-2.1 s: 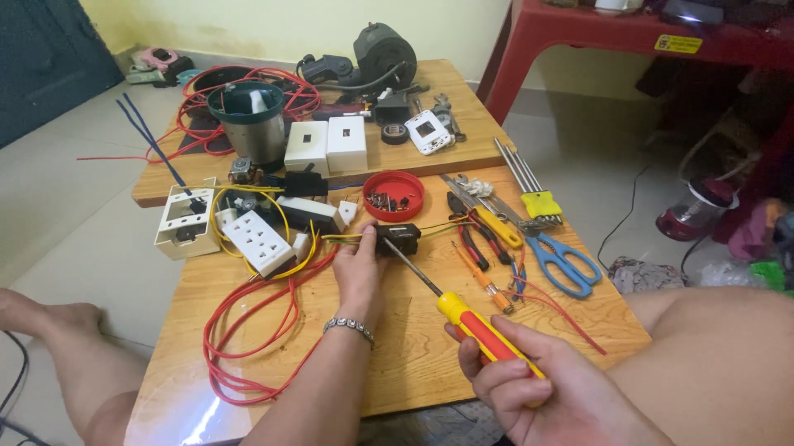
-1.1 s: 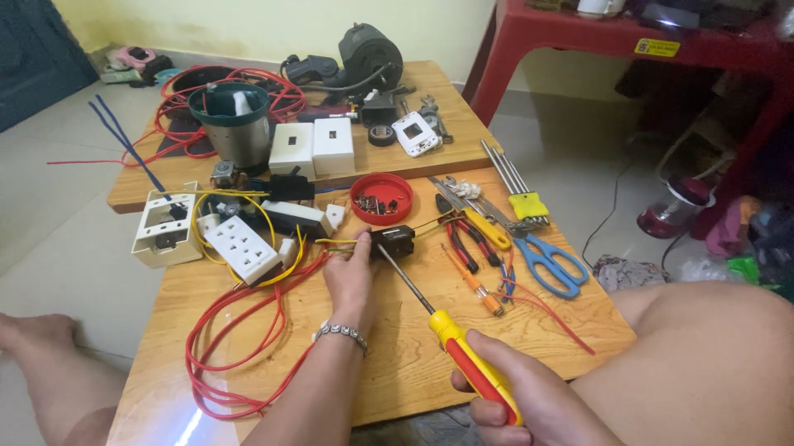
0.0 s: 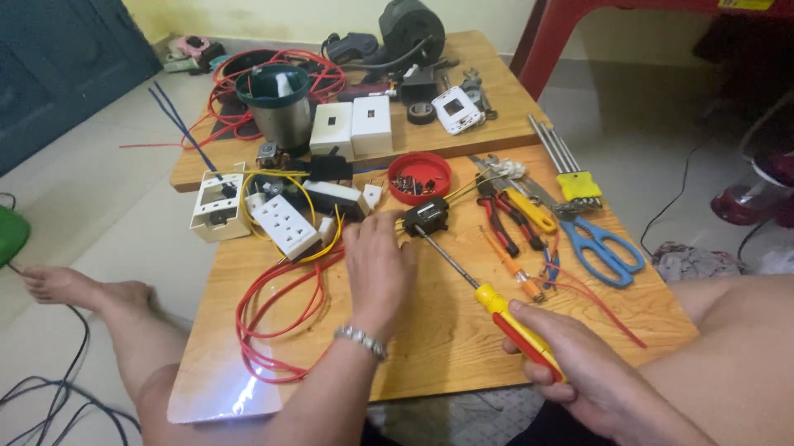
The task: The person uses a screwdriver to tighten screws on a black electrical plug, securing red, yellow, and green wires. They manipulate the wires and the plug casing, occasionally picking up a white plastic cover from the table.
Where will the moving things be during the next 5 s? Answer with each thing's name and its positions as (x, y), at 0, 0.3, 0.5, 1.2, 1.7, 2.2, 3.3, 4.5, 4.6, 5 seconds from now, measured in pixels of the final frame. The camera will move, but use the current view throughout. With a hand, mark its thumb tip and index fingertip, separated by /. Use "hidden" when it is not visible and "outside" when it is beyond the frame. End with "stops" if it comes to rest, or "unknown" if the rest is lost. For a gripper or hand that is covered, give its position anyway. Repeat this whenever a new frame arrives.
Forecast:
yellow and red screwdriver: (500, 310) (498, 306) (495, 304) (490, 300) (497, 317) (495, 326) (501, 315) stops
left hand: (408, 247)/(399, 212) (412, 234)/(412, 204) (414, 229)/(409, 198) (413, 225)/(412, 198) (410, 234)/(415, 210) (412, 240)/(417, 215) (366, 241)/(373, 239) (381, 235)/(385, 207) (381, 233)/(385, 205) (383, 229)/(384, 199)
right hand: (520, 303)/(506, 323) (519, 302)/(500, 320) (514, 298)/(491, 322) (497, 311)/(504, 315) (508, 313)/(495, 340) (497, 335)/(489, 326) (490, 336)/(489, 298) stops

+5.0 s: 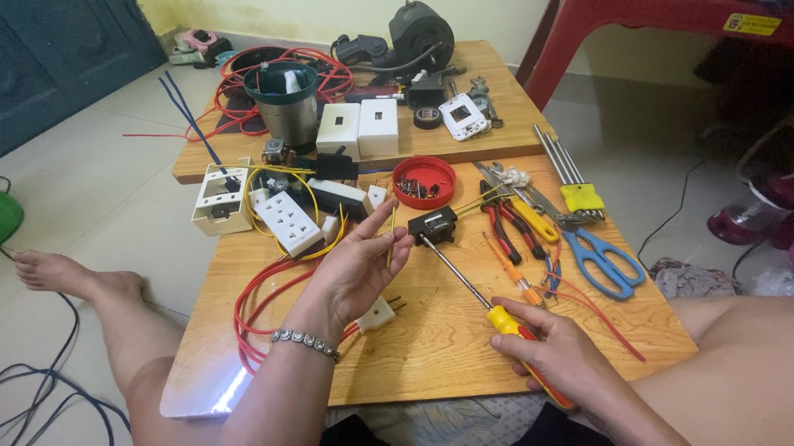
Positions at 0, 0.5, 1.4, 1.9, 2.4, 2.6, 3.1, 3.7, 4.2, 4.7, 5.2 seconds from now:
yellow and red screwdriver: (504, 322) (503, 321) (507, 322) (509, 322) (512, 319) (518, 323) (528, 327) (516, 320) (519, 323) (513, 320) (511, 318)
short yellow-green wire: (392, 235) (398, 234) (424, 245) (475, 263) hidden hidden hidden hidden hidden hidden (538, 273)
short red wire: hidden hidden hidden hidden hidden hidden hidden hidden hidden (561, 239) (489, 233)
short blue wire: (552, 274) (552, 274) (552, 274) (552, 274) (552, 274) (552, 274) (557, 252) (556, 253) (562, 271) stops
left hand: (391, 231)/(392, 201) (396, 228)/(398, 197) (424, 241)/(425, 209) (478, 262)/(476, 226) (535, 247)/(531, 228) (546, 252)/(546, 251) (554, 260)/(533, 260) (552, 243)/(550, 246) (544, 264)/(541, 263) (555, 241)/(552, 245) (477, 236)/(493, 226)
right hand: (494, 344)/(495, 307) (495, 344)/(494, 306) (498, 344)/(496, 305) (501, 343)/(502, 310) (501, 334)/(498, 311) (508, 338)/(500, 315) (506, 335)/(511, 328) (507, 337)/(505, 313) (509, 333)/(506, 318) (503, 336)/(504, 313) (505, 339)/(499, 303)

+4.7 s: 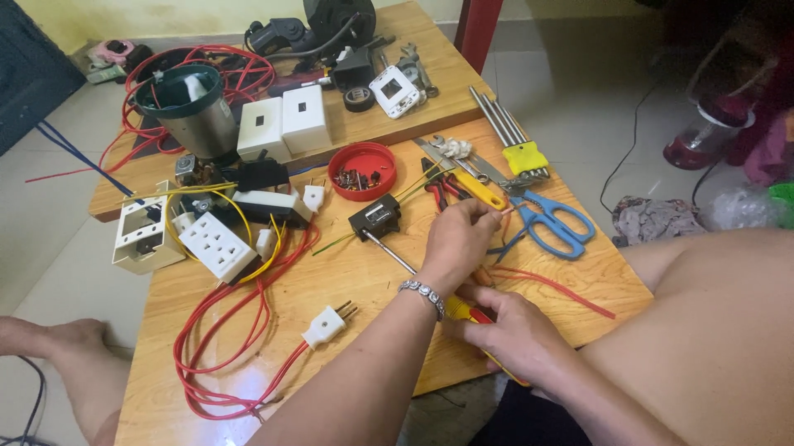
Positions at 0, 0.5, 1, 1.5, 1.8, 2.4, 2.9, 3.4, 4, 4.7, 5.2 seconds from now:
yellow and red screwdriver: (462, 310) (461, 308) (455, 312) (456, 312) (456, 310) (456, 311) (457, 312) (456, 308) (439, 315) (446, 312) (452, 310)
short red wire: (501, 214) (423, 223) (333, 235) (329, 233) (336, 232) (338, 230) (344, 230) (345, 225) hidden hidden hidden
left hand: (494, 218)/(495, 221) (410, 230)/(428, 215) (324, 242)/(331, 238) (314, 234)/(318, 230) (321, 234)/(325, 232) (328, 232)/(328, 230) (335, 237)/(335, 235) (336, 240)/(354, 213) stops
right hand: (451, 331)/(454, 303) (454, 332)/(448, 293) (445, 336)/(443, 298) (448, 335)/(446, 296) (447, 335)/(445, 296) (446, 336)/(446, 296) (448, 337)/(446, 297) (449, 326)/(451, 315) (435, 342)/(441, 307) (449, 329)/(458, 289) (458, 329)/(452, 299)

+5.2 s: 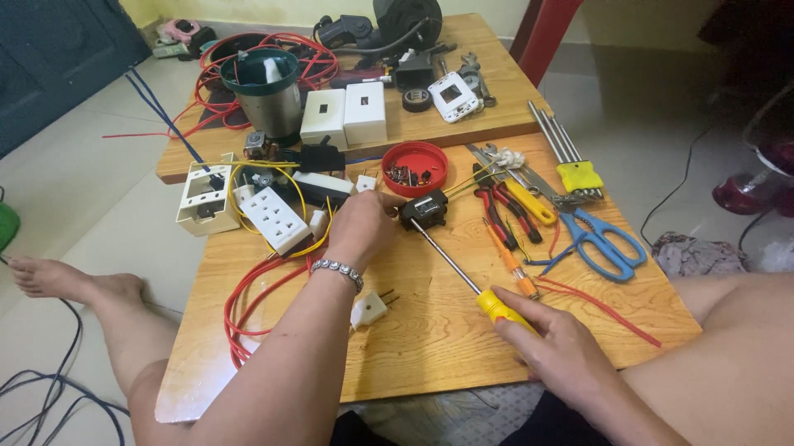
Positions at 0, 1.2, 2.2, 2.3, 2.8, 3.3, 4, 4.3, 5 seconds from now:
yellow and red screwdriver: (495, 308) (491, 303) (488, 307) (486, 307) (486, 304) (488, 304) (531, 298) (541, 266) (470, 248)
black electrical plug casing with wires: (423, 211) (418, 210) (413, 211) (414, 210) (423, 210) (439, 211) (429, 218) (417, 223) (417, 229)
left hand: (387, 226)/(403, 205) (381, 222)/(386, 219) (376, 218)/(379, 220) (381, 217)/(382, 218) (385, 222)/(395, 206) (405, 228)/(420, 198) (392, 226)/(404, 212) (378, 228)/(393, 216) (377, 232)/(394, 225)
right hand: (501, 327)/(494, 298) (497, 327)/(486, 288) (493, 326)/(485, 294) (493, 325)/(485, 295) (493, 325)/(484, 293) (494, 323)/(485, 292) (546, 323)/(531, 286) (547, 285)/(557, 264) (471, 249)/(490, 227)

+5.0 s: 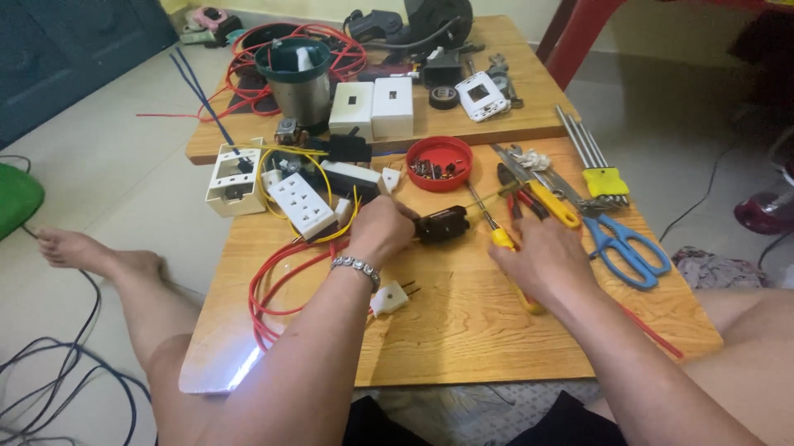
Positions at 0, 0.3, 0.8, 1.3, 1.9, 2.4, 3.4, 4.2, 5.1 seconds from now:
yellow and red screwdriver: (504, 243) (509, 272) (509, 272) (509, 272) (509, 272) (509, 272) (509, 272) (509, 272) (573, 296)
black electrical plug casing with wires: (440, 225) (465, 234) (487, 219) (488, 215) (486, 218) (486, 228) (480, 224) (445, 223) (439, 219)
left hand: (401, 226)/(417, 221) (425, 252)/(439, 232) (445, 218)/(447, 204) (438, 214)/(446, 211) (433, 211)/(444, 211) (440, 211)/(448, 209) (437, 205)/(445, 197) (410, 235)/(427, 216) (411, 227)/(414, 214)
right hand: (495, 248)/(513, 228) (486, 208)/(500, 234) (499, 197)/(508, 207) (500, 202)/(510, 206) (499, 210)/(503, 212) (505, 206)/(504, 228) (499, 205)/(497, 224) (452, 210)/(466, 223) (575, 321)/(590, 310)

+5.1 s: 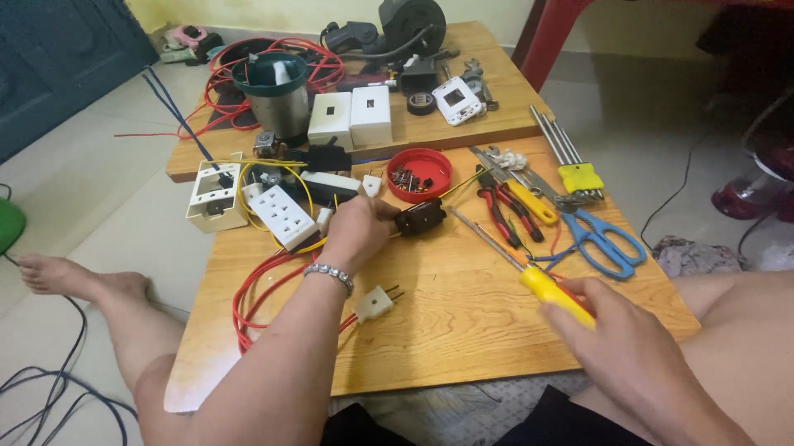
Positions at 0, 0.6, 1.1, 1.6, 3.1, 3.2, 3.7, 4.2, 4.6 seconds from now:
yellow and red screwdriver: (540, 284) (527, 305) (517, 298) (505, 295) (501, 301) (497, 308) (503, 307) (500, 300) (508, 282)
left hand: (392, 228)/(395, 215) (393, 228)/(404, 213) (389, 227)/(400, 218) (389, 225)/(401, 212) (396, 224)/(402, 212) (397, 224)/(403, 213) (392, 227)/(403, 212) (395, 224)/(404, 215) (394, 221)/(410, 209)
right hand: (552, 311)/(568, 299) (524, 331)/(535, 310) (516, 321)/(525, 302) (512, 319)/(525, 313) (513, 318)/(509, 324) (516, 311)/(497, 328) (505, 323)/(499, 324) (495, 332)/(492, 308) (500, 313)/(493, 299)

